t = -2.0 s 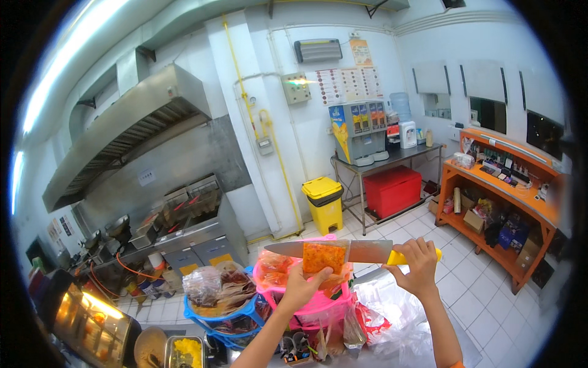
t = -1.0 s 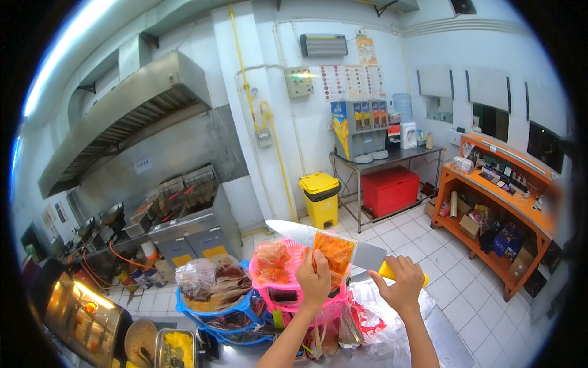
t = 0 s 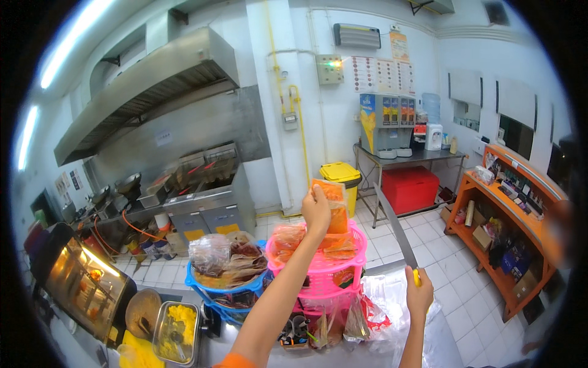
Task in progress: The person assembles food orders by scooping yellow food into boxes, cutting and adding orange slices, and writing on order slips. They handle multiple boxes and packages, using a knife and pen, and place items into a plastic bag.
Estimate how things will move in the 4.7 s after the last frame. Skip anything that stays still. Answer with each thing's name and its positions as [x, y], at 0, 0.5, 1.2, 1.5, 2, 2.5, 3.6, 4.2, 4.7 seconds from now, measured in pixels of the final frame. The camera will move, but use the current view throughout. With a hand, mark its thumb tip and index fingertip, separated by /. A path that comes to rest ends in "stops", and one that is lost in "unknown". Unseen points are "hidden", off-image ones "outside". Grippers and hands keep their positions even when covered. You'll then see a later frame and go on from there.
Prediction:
yellow-handled knife: [402, 241] [387, 326] outside outside stops
orange sauce packet: [329, 193] [295, 239] outside outside outside outside outside outside outside
strip of orange sauce packets: [337, 224] [333, 242] stops
left hand: [318, 187]/[324, 194] [298, 238]/[304, 246] outside outside outside outside outside outside outside
right hand: [408, 268]/[414, 274] [395, 352]/[400, 353] outside outside outside outside outside outside outside

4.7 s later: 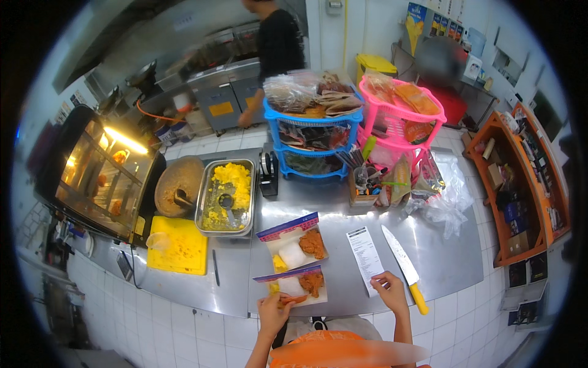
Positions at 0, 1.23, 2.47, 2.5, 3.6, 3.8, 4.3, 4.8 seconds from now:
black pen: [216, 268] [216, 268] [216, 268] [216, 268] [214, 268] [357, 278] [391, 260] [395, 264]
left hand: [294, 303]/[288, 299] [243, 318]/[238, 311] [285, 299]/[265, 291] [286, 298]/[265, 290] [215, 284]/[224, 289] [341, 308]/[338, 299] [359, 279]/[350, 264] [356, 278]/[340, 263]
right hand: [370, 282]/[373, 281] [317, 165]/[313, 154] [323, 294]/[329, 289] [332, 289]/[339, 284] [394, 259]/[394, 250] [378, 280]/[362, 263] [388, 256]/[384, 258] [381, 267]/[385, 258]

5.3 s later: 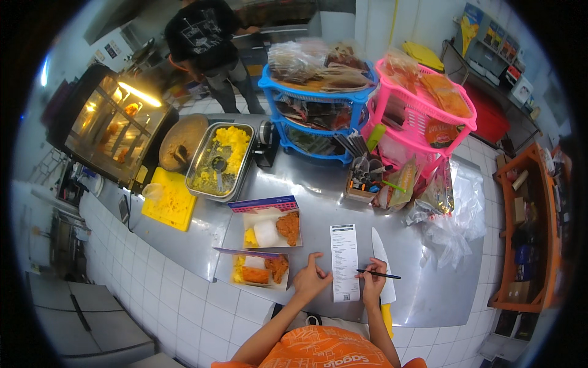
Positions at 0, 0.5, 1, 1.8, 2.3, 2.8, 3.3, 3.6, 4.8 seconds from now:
black pen: [379, 274] [377, 274] [367, 274] [365, 265] [362, 263] [370, 274] [356, 279] stops
right hand: [365, 272]/[371, 260] [363, 273]/[369, 260] [354, 273]/[361, 267] [352, 263]/[359, 260] [351, 259]/[357, 258] [357, 272]/[364, 270] [346, 277]/[351, 276] stops

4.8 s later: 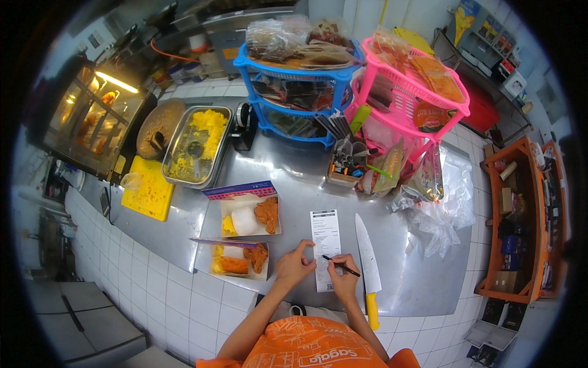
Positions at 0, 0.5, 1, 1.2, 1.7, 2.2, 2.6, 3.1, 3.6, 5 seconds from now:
black pen: [341, 266] [340, 263] [342, 247] [341, 247] [348, 251] [351, 261] [347, 256] [349, 266] [350, 269] [352, 276]
right hand: [331, 263]/[336, 263] [330, 259]/[335, 259] [330, 243]/[334, 244] [330, 243]/[334, 244] [334, 247]/[340, 247] [339, 257]/[344, 256] [336, 253]/[340, 252] [337, 263]/[342, 261] [337, 266]/[342, 265] [340, 274]/[345, 273]

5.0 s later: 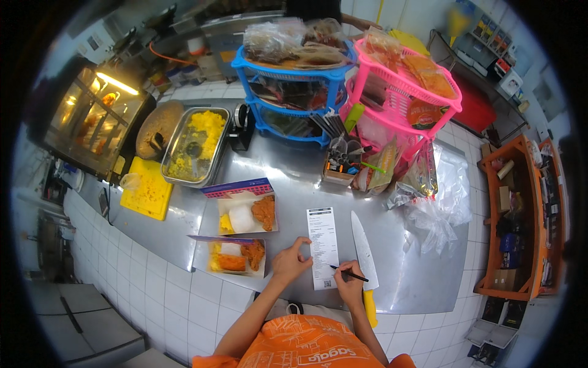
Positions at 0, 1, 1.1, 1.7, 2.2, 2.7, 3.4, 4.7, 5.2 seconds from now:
black pen: [349, 273] [346, 233] stops
strip of orange sauce packets: [429, 76] [429, 76] [429, 76] [429, 76] [429, 76] [429, 76] [425, 80] [422, 56] [442, 62]
left hand: [311, 260]/[308, 244] [208, 265]/[233, 261] [182, 235]/[202, 231] [194, 178]/[198, 169] [219, 199]/[219, 192] [218, 188]/[216, 183] [200, 200]/[197, 192] [421, 45]/[410, 41] [454, 33]/[445, 24]
right hand: [337, 271]/[342, 271] [303, 163]/[305, 151] [294, 143]/[298, 130] [299, 149]/[301, 140] [290, 144]/[291, 137] [257, 209]/[255, 202] [436, 92]/[453, 93] [448, 68]/[451, 61] [377, 292]/[386, 283]

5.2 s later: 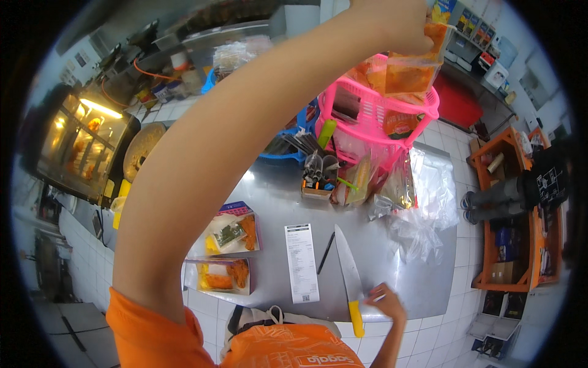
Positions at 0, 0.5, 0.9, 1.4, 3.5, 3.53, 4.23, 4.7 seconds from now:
yellow-handled knife: [351, 279] [372, 283] [430, 260] [470, 162] [431, 120] [429, 120] [494, 186] [429, 240]
strip of orange sauce packets: [412, 70] [420, 84] [419, 83] hidden [409, 102] [409, 102] [421, 69] [405, 84]
left hand: [423, 37]/[414, 27] [452, 58]/[438, 42] [437, 64]/[436, 54] [430, 87]/[426, 85] [400, 65]/[402, 81] [401, 65]/[402, 82] [416, 30]/[407, 49] [400, 51]/[388, 65]
right hand: [364, 302]/[373, 292] [375, 319]/[384, 315] [418, 305]/[427, 306] [477, 203]/[495, 210] [435, 147]/[455, 165] [432, 148]/[452, 165] [478, 209]/[465, 226] [414, 265]/[411, 279]

